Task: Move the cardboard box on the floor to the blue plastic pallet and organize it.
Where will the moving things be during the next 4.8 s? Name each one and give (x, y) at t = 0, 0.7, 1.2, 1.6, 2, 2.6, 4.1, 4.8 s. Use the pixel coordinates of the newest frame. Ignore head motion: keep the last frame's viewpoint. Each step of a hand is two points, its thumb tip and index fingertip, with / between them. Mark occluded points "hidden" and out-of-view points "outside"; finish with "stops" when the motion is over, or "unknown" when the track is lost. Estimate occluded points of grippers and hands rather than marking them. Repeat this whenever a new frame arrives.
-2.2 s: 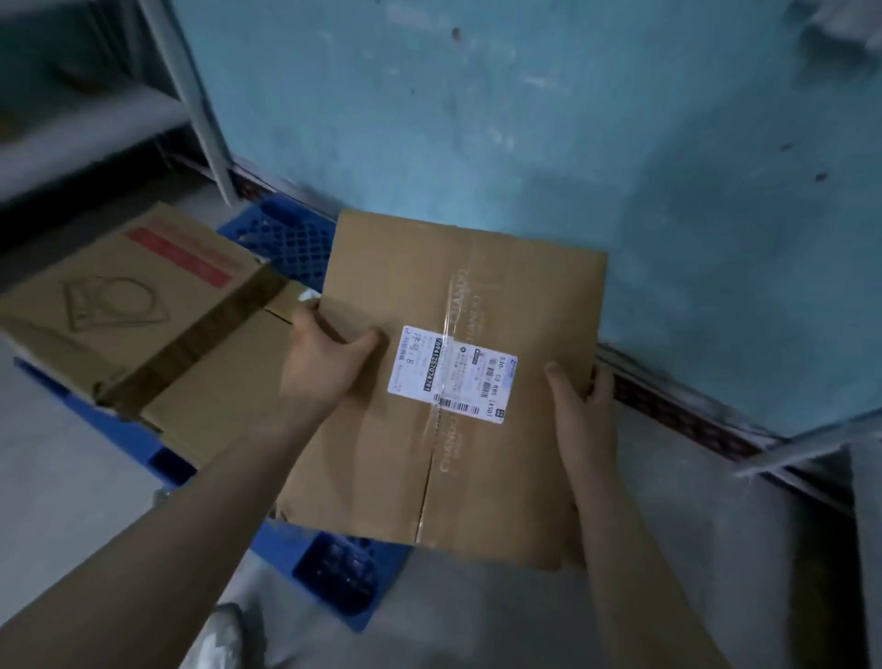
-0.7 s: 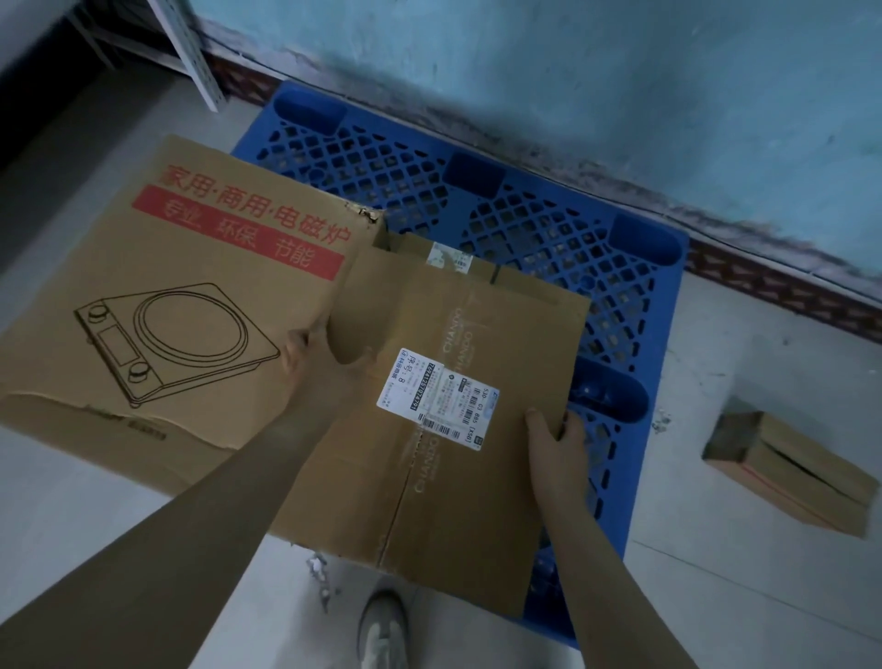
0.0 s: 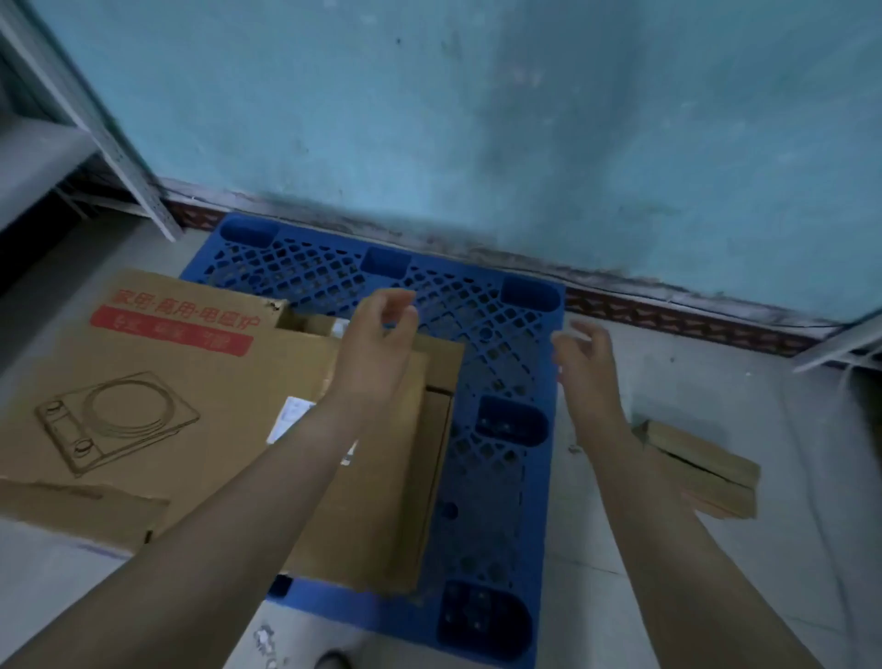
small narrow cardboard box: (700, 469) (700, 469) (700, 469) (696, 471) (712, 423) (768, 295) (374, 319) (362, 309)
left hand: (409, 306)/(416, 295) (813, 423)/(826, 427) (713, 430)/(710, 429) (667, 428)/(651, 419) (690, 389)/(670, 365) (752, 262)/(704, 235) (326, 292)/(307, 282) (293, 312)/(292, 295)
right hand: (557, 332)/(567, 322) outside (836, 480)/(833, 473) (759, 475)/(767, 481) (763, 427)/(776, 435) (832, 294)/(847, 288) (417, 344)/(429, 302) (418, 301)/(424, 279)

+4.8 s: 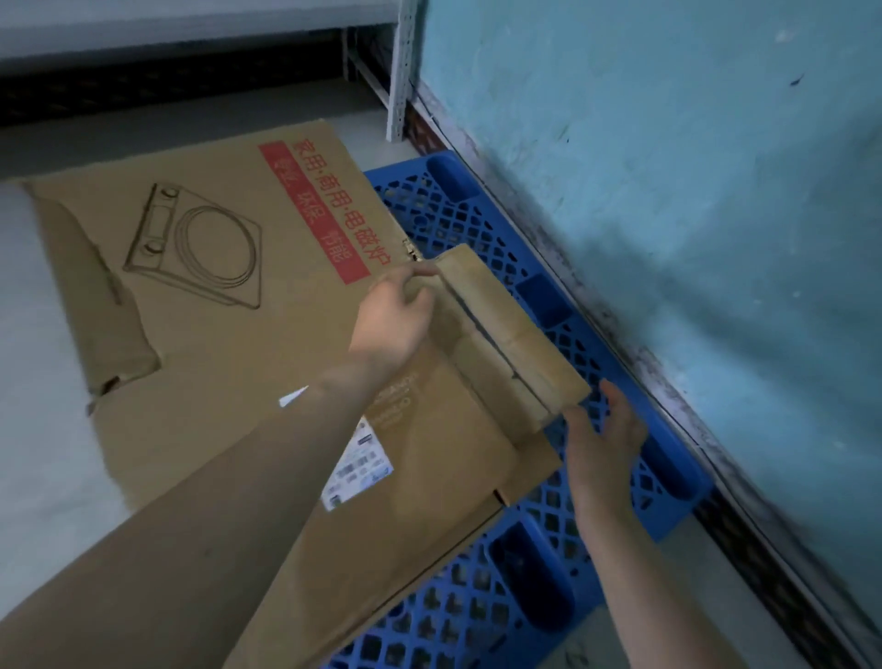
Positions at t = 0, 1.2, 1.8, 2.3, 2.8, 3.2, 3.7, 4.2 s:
taped CHANDO cardboard box: (365, 476) (365, 476) (365, 476) (365, 476) (365, 476) (365, 476) (365, 476) (344, 453)
small narrow cardboard box: (493, 342) (521, 280) stops
flat cardboard box with two white labels: (521, 476) (521, 476) (521, 476) (521, 476) (360, 478) (338, 496) (276, 523) (242, 533)
left hand: (421, 290)/(438, 269) outside/(34, 404) outside/(39, 486) (139, 473)/(143, 440) (146, 462)/(141, 411) (149, 461)/(152, 411) (112, 457)/(141, 414) (114, 463)/(137, 417)
right hand: (570, 396)/(598, 374) (106, 644)/(188, 602) outside (203, 659)/(223, 659) (239, 659)/outside (213, 650)/outside outside outside

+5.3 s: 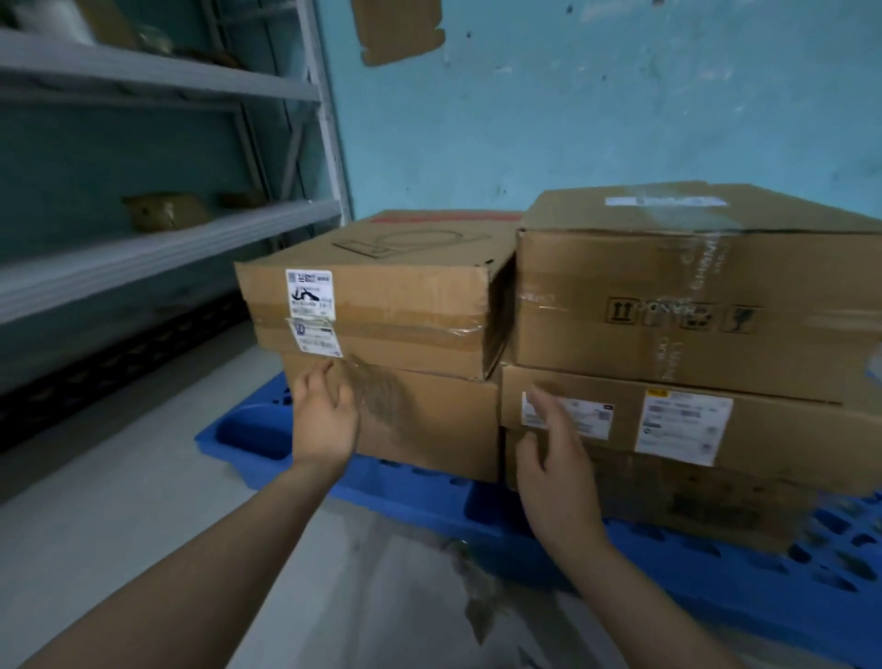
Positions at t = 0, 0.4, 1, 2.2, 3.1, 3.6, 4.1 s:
induction cooker box with red print: (386, 290) (386, 290) (412, 294) (392, 300) (358, 296) stops
left hand: (340, 381)/(328, 355) (278, 334)/(262, 316) (272, 321)/(253, 307) (334, 378)/(297, 341) (347, 386)/(349, 353) (488, 319)/(493, 261) (523, 320)/(522, 253)
right hand: (526, 432)/(530, 381) (447, 360)/(476, 313) (446, 359)/(484, 330) (421, 416)/(455, 360) (541, 416)/(573, 389) outside (816, 325)/outside

